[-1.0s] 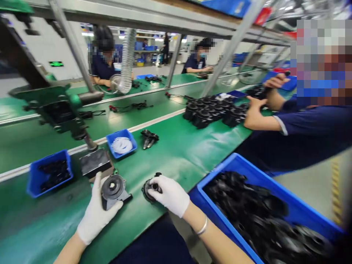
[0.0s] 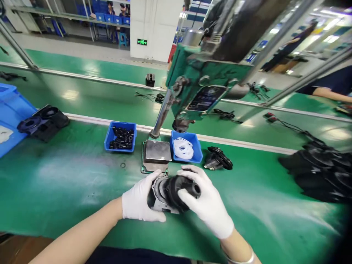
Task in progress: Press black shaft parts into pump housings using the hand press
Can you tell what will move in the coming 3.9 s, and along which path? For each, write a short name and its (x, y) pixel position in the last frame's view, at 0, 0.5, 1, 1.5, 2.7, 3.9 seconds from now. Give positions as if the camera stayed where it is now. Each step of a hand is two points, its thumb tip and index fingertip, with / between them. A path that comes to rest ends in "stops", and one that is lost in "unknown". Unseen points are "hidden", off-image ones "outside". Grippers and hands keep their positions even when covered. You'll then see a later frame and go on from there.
black pump housing: (161, 194) (158, 196) (156, 196) (162, 197) (165, 146) (139, 191)
round black pump cover with spout: (182, 191) (169, 189) (166, 189) (168, 190) (168, 138) (141, 182)
press lever with red knob: (272, 40) (272, 40) (272, 40) (272, 40) hidden outside
left hand: (163, 222)/(159, 170) (164, 220)/(165, 176) (165, 219)/(163, 172) (164, 210)/(170, 180) (170, 158)/(166, 129) (131, 206)/(140, 174)
right hand: (183, 187)/(180, 175) (165, 188)/(165, 173) (163, 190)/(163, 173) (166, 189)/(166, 162) unknown

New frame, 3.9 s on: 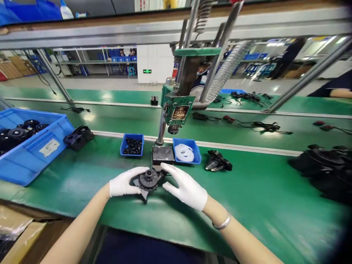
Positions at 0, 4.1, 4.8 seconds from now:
left hand: (142, 194)/(148, 170) (171, 182)/(176, 183) (174, 191)/(178, 189)

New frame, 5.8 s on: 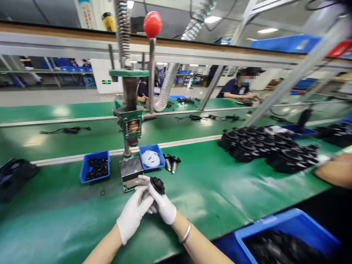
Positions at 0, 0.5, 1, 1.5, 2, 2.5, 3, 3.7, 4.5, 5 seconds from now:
rotor shaft with black impeller: (156, 186) (133, 196) (133, 196) (135, 198) (134, 202) (125, 208) (129, 195) (133, 186) (143, 173) (144, 174)
small black rubber bushing: hidden hidden hidden hidden hidden hidden hidden (101, 169) (144, 193) (151, 201)
left hand: (153, 195)/(153, 188) (131, 201)/(131, 197) (132, 200)/(131, 197) (134, 200)/(134, 198) (132, 204)/(131, 204) (123, 204)/(121, 206) (98, 162)/(95, 162) (105, 169)/(103, 165) (143, 191)/(145, 193) (155, 201)/(151, 196)
right hand: (151, 185)/(141, 178) (141, 200)/(136, 182) (141, 202)/(136, 185) (142, 202)/(137, 185) (140, 206)/(138, 195) (128, 210)/(125, 206) (137, 196)/(137, 189) (136, 188)/(140, 183) (149, 180)/(151, 173) (149, 179)/(151, 174)

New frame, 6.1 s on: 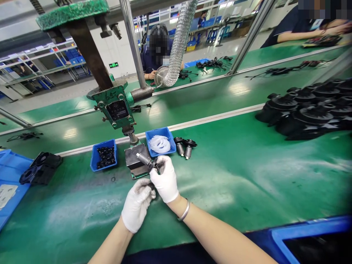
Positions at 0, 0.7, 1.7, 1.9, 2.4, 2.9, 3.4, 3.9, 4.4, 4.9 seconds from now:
rotor shaft with black impeller: (149, 163) (153, 163) (140, 176) (138, 178) (138, 178) (138, 177) (145, 174) (141, 175) (136, 177) (137, 177)
small black rubber bushing: (151, 186) hidden (121, 180) (122, 180) (124, 177) (124, 175) (132, 172) (129, 173) (125, 175) (125, 174)
black pump housing: (34, 174) (34, 174) (34, 174) (34, 174) (34, 174) (34, 174) (34, 174) (37, 175) (86, 195) (95, 203)
left hand: (151, 188)/(150, 182) (167, 199)/(161, 195) (117, 180)/(122, 176) (119, 177)/(122, 174) (122, 175)/(123, 168) (124, 181)/(122, 165) (103, 183)/(95, 158) (39, 181)/(36, 178) (86, 200)/(63, 190) (97, 211)/(96, 183)
right hand: (155, 170)/(158, 163) (158, 167)/(163, 162) (144, 176)/(149, 172) (144, 179)/(146, 174) (148, 183)/(146, 178) (148, 180)/(146, 176) (147, 177)/(152, 167) unknown

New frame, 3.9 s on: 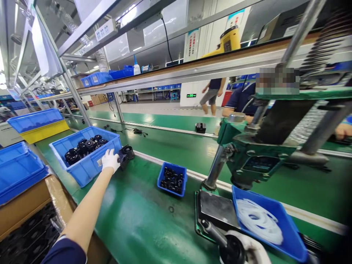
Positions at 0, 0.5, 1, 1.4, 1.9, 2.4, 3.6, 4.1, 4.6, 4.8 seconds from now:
rotor shaft with black impeller: (225, 249) (224, 248) (222, 247) (222, 253) (233, 257) outside outside outside outside outside
small black rubber bushing: (204, 227) (204, 228) (203, 227) (202, 232) (212, 235) (190, 255) hidden hidden hidden hidden
black pump housing: (121, 159) (143, 203) (151, 222) (151, 223) (161, 231) (170, 246) outside outside outside outside
left hand: (120, 164)/(119, 161) (143, 210)/(130, 183) (150, 233)/(159, 203) (155, 227)/(154, 205) (169, 238)/(167, 234) (159, 218)/(168, 217) (209, 240)/(217, 250) outside/(204, 233) outside/(203, 230) outside/(206, 232)

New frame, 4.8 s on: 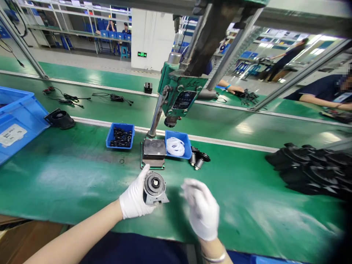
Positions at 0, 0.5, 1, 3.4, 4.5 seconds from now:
rotor shaft with black impeller: (155, 183) (164, 182) (176, 186) (159, 184) (161, 181)
black pump housing: (155, 188) (164, 187) (173, 190) (158, 188) (161, 186)
left hand: (156, 203)/(147, 164) (162, 201)/(149, 166) (146, 180)/(142, 157) (156, 202)/(152, 164) (158, 198)/(149, 163)
right hand: (191, 187)/(182, 182) (152, 209)/(155, 186) (158, 206)/(162, 191) unknown

